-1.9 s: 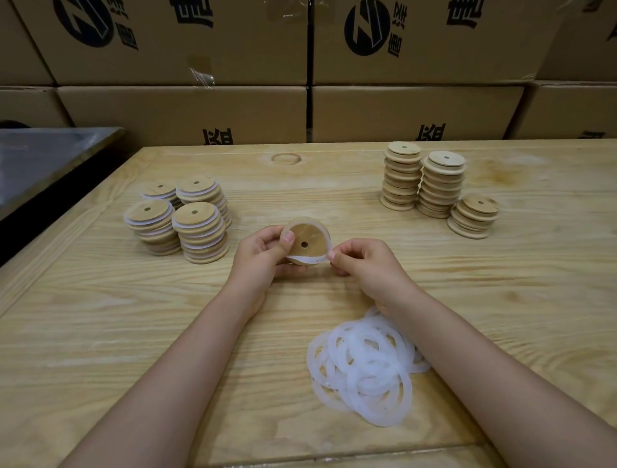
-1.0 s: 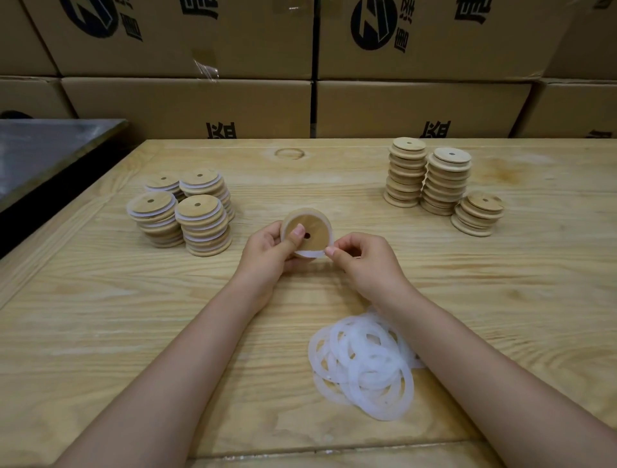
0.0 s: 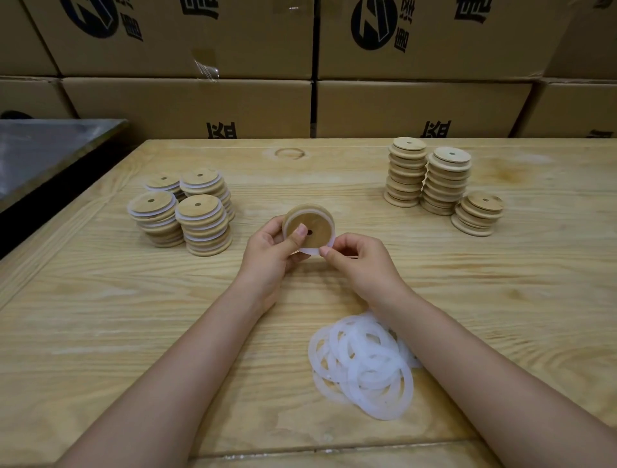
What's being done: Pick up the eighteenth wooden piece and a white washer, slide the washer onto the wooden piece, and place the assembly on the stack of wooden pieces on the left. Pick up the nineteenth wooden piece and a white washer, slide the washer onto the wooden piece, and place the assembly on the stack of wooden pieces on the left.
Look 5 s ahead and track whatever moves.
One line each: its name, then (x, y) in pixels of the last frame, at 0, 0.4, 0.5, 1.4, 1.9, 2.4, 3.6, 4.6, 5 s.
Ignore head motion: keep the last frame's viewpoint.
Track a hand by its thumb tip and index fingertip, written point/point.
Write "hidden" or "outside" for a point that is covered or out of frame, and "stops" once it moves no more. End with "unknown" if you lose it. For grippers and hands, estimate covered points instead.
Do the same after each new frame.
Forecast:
round wooden lid: (309, 230) (309, 227) (308, 225) (313, 230) (317, 230) (325, 234) (193, 200) stops
white ring washer: (309, 231) (309, 228) (307, 226) (313, 230) (317, 230) (325, 235) (193, 202) stops
left hand: (307, 226)/(309, 220) (302, 219)/(309, 215) (303, 219)/(307, 213) (305, 224)/(307, 224) (296, 223)/(313, 224) (330, 246)/(308, 212) (212, 199)/(168, 181) (261, 219)/(263, 222) (290, 232)/(291, 236)
right hand: (319, 246)/(322, 257) (320, 244)/(322, 252) (320, 243)/(320, 252) (317, 248)/(323, 261) (334, 238)/(335, 245) (341, 235)/(343, 224) (334, 242)/(323, 246) (468, 225)/(488, 207) (473, 227)/(488, 192)

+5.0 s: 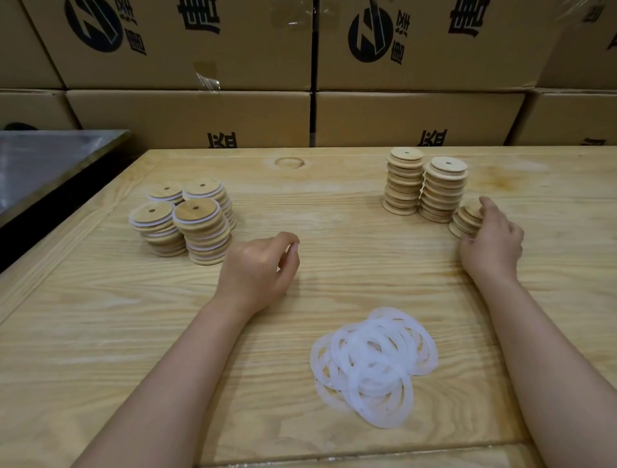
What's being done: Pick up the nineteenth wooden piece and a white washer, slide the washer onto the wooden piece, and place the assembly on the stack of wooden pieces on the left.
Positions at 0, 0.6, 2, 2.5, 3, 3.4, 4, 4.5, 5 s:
round wooden lid: (477, 211) (421, 205) (317, 257) (324, 262) (326, 260) (324, 259) (320, 245) stops
white ring washer: hidden hidden (343, 283) (326, 264) (327, 258) (326, 259) (323, 243) stops
left hand: (291, 241)/(293, 245) (307, 233)/(319, 244) (312, 245)/(322, 239) (321, 244)/(333, 234) (316, 244)/(310, 240) (308, 242)/(303, 244) (302, 234)/(296, 240) stops
right hand: (470, 234)/(484, 200) (418, 216)/(419, 192) (341, 267)/(338, 259) (334, 247)/(337, 243) (339, 240)/(341, 240) (338, 242)/(340, 240) (341, 240)/(343, 238) stops

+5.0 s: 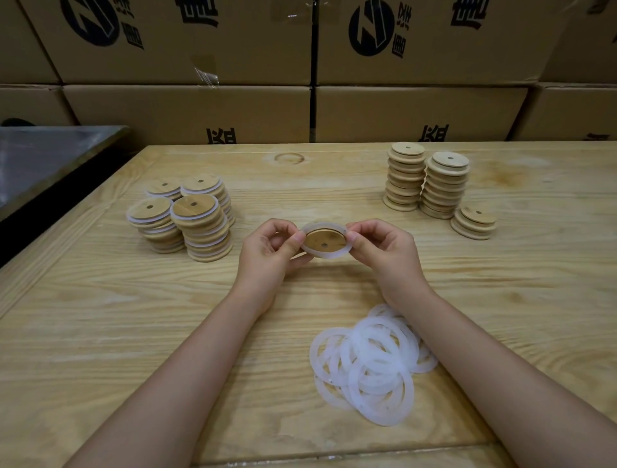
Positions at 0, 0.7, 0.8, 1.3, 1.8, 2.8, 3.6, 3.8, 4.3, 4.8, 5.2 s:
left hand: (301, 234)/(299, 236) (307, 235)/(303, 236) (307, 237)/(303, 238) (308, 240)/(305, 240) (303, 241)/(303, 241) (302, 235)/(305, 232) (302, 233)/(306, 232) (305, 235)/(308, 232) (310, 232)/(318, 229) (306, 228)/(315, 226) (305, 234)/(311, 229)
right hand: (346, 235)/(346, 234) (343, 231)/(347, 231) (345, 232)/(348, 233) (346, 232)/(347, 234) (345, 236)/(345, 238) (337, 244)/(338, 248) (338, 246)/(337, 248) (340, 236)/(341, 238) (341, 240)/(340, 245) (337, 246)/(338, 252) (332, 251)/(334, 255)

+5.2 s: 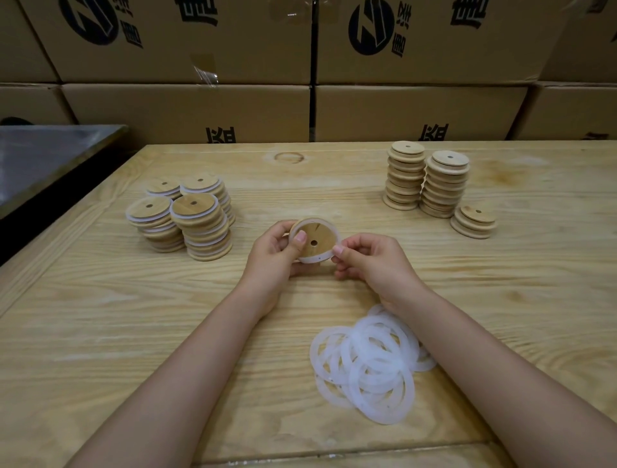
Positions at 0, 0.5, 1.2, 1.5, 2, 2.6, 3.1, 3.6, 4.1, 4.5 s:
round wooden lid: (313, 241) (305, 238) (305, 235) (311, 237) (311, 236) (313, 229) (309, 229) (314, 232) (324, 239) (327, 232)
white ring washer: (314, 240) (306, 238) (306, 236) (312, 238) (311, 236) (313, 230) (310, 230) (314, 232) (324, 240) (327, 233)
left hand: (305, 233)/(311, 228) (294, 228)/(307, 228) (294, 227)/(303, 228) (301, 228)/(310, 229) (301, 227)/(299, 223) (306, 225)/(301, 222) (299, 225)/(300, 223) (307, 228)/(300, 212) (324, 244)/(318, 215) (324, 246)/(309, 221)
right hand: (332, 250)/(334, 254) (326, 248)/(331, 254) (320, 253)/(322, 260) (324, 254)/(326, 265) (324, 254)/(323, 264) (324, 250)/(326, 254) (320, 252)/(324, 258) (325, 244)/(335, 239) (317, 259)/(331, 221) (337, 240)/(337, 234)

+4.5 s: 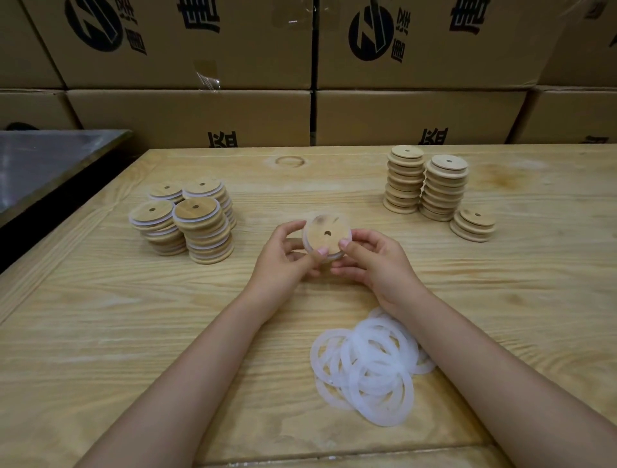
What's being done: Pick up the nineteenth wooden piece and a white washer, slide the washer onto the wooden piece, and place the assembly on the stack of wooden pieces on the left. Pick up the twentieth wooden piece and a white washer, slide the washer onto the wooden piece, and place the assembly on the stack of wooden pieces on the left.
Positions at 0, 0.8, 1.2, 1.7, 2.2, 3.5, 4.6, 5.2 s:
round wooden lid: (327, 235) (188, 195) (198, 197) stops
white ring washer: (327, 236) (188, 197) (198, 199) stops
round wooden lid: (475, 218) (475, 218) (475, 218) (475, 218) (475, 226) (315, 247) (328, 256) (325, 259)
white ring washer: hidden hidden hidden hidden hidden (338, 356) (330, 258) (327, 259)
left hand: (324, 249)/(309, 225) (182, 192)/(168, 189) (183, 193)/(171, 196) (296, 245)/(285, 256) (304, 256)/(298, 259) (315, 243)/(318, 230) (318, 242)/(312, 240) (307, 236)/(308, 243)
right hand: (337, 243)/(337, 238) (343, 237)/(335, 242) (346, 238)/(337, 242) (456, 218)/(485, 202) (464, 233)/(481, 224) (333, 345)/(338, 331) (339, 242)/(346, 242) (338, 243)/(340, 244)

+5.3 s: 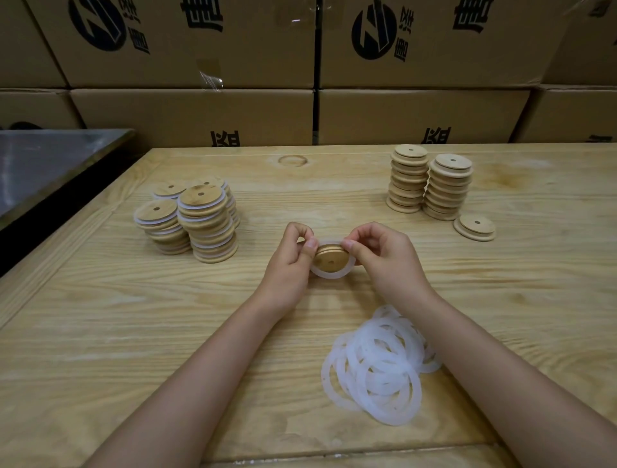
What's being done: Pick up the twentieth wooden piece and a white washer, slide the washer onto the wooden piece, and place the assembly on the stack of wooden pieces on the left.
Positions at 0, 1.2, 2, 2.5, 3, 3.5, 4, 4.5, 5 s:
round wooden lid: (331, 259) (329, 256) (328, 257) (320, 250) (317, 248) (313, 247) (321, 242) (316, 242) (323, 247)
white ring washer: (332, 259) (330, 256) (329, 257) (321, 249) (317, 246) (314, 245) (322, 242) (317, 242) (324, 247)
left hand: (313, 236)/(315, 242) (320, 238)/(317, 240) (318, 239)/(315, 239) (315, 237)/(315, 232) (312, 234)/(313, 228) (303, 232)/(311, 226) (322, 240)/(321, 238) (313, 239)/(315, 234) (322, 246)/(312, 232)
right hand: (342, 242)/(345, 245) (345, 242)/(346, 244) (345, 243)/(345, 247) (341, 247)/(341, 252) (338, 252)/(337, 256) (334, 257)/(336, 263) (338, 246)/(339, 252) (340, 251)/(340, 257) (341, 249)/(340, 252)

